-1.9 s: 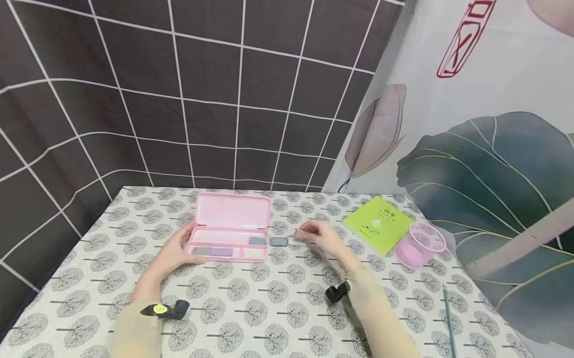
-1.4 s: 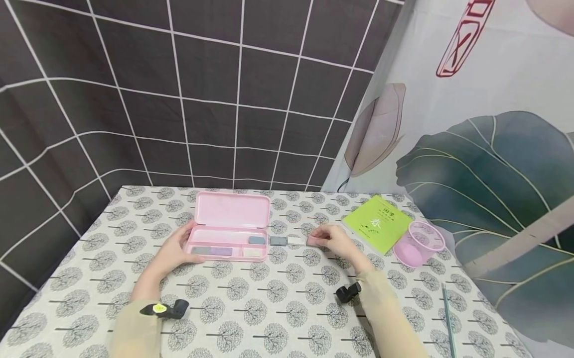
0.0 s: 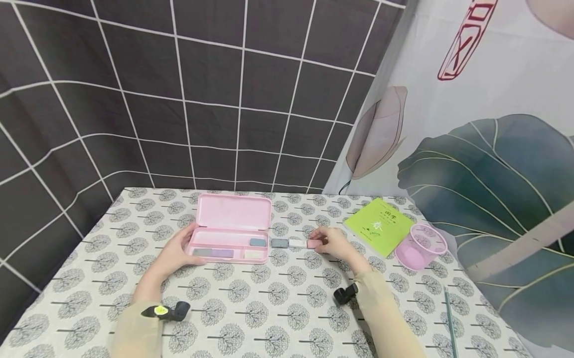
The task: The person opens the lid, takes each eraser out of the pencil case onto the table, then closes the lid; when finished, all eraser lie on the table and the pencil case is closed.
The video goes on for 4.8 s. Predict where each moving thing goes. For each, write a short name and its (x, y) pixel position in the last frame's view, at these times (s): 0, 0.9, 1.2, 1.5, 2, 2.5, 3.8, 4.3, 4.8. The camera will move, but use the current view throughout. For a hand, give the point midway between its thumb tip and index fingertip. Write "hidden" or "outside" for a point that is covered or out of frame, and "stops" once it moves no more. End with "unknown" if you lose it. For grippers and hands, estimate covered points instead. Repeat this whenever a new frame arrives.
right hand: (316, 245) (313, 241) (309, 236) (297, 232) (269, 235) (256, 242) (257, 241) stops

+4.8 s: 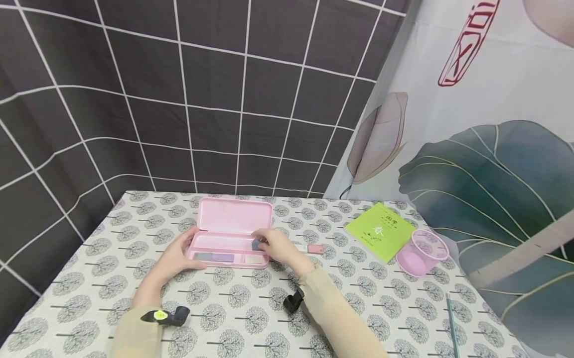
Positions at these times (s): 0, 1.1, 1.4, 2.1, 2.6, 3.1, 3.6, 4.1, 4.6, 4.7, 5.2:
blue eraser: (257, 245) (306, 235) (322, 238) (329, 249) stops
right hand: (257, 241) (308, 232) (325, 238) (333, 250) (331, 251) (330, 250) (330, 250) (326, 246) (302, 235) (295, 233) (255, 234)

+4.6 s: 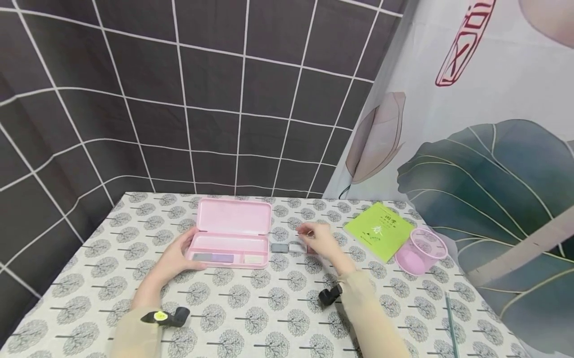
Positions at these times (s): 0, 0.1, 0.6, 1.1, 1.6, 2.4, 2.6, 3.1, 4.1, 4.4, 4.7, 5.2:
gray eraser: (203, 257) (203, 257) (203, 257) (203, 257) (203, 257) (203, 257) (203, 257) (203, 257) (199, 256) (199, 255) (203, 248) (229, 243)
right hand: (301, 235) (294, 233) (255, 234) (220, 249) (205, 256) (205, 257) (204, 258) (202, 257) (202, 255) (201, 253) (206, 245) (233, 241)

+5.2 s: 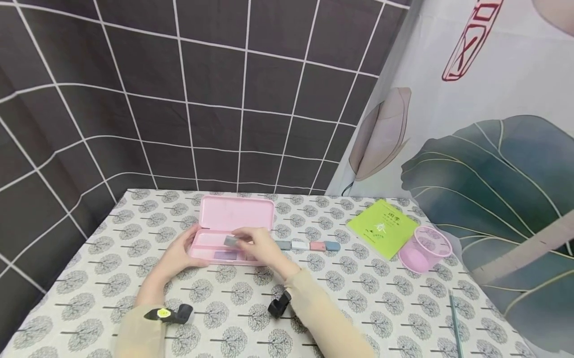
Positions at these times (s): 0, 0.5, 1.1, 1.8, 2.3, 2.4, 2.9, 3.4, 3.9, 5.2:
gray eraser: (231, 241) (266, 242) (282, 250) (281, 257) (280, 257) (280, 257) (281, 257) (280, 256) (281, 257) hidden
right hand: (236, 239) (271, 239) (286, 248) (285, 254) (284, 257) (284, 257) (285, 257) (285, 257) (284, 256) (242, 249)

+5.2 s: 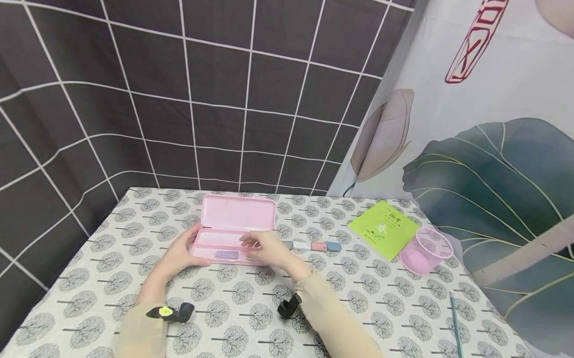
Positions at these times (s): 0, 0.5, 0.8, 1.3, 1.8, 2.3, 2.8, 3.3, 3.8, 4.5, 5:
purple eraser: (227, 255) (227, 255) (227, 255) (227, 255) (227, 255) (227, 255) (225, 255) (224, 254) (240, 243) (284, 244) (299, 253)
right hand: (244, 248) (229, 254) (229, 256) (227, 255) (228, 254) (229, 254) (229, 253) (229, 252) (245, 241) (289, 241) (306, 250)

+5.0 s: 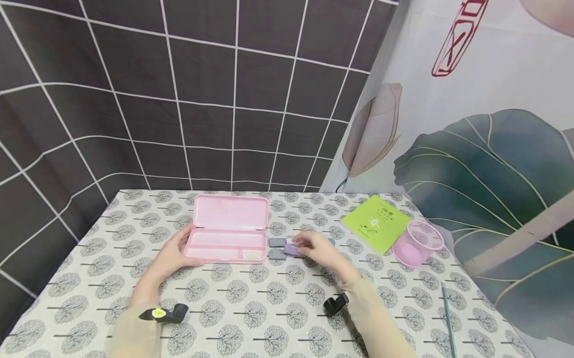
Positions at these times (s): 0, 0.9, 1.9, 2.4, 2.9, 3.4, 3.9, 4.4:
right hand: (299, 247) (301, 253) (302, 256) (301, 256) (286, 249) (263, 254) (251, 255) (251, 256)

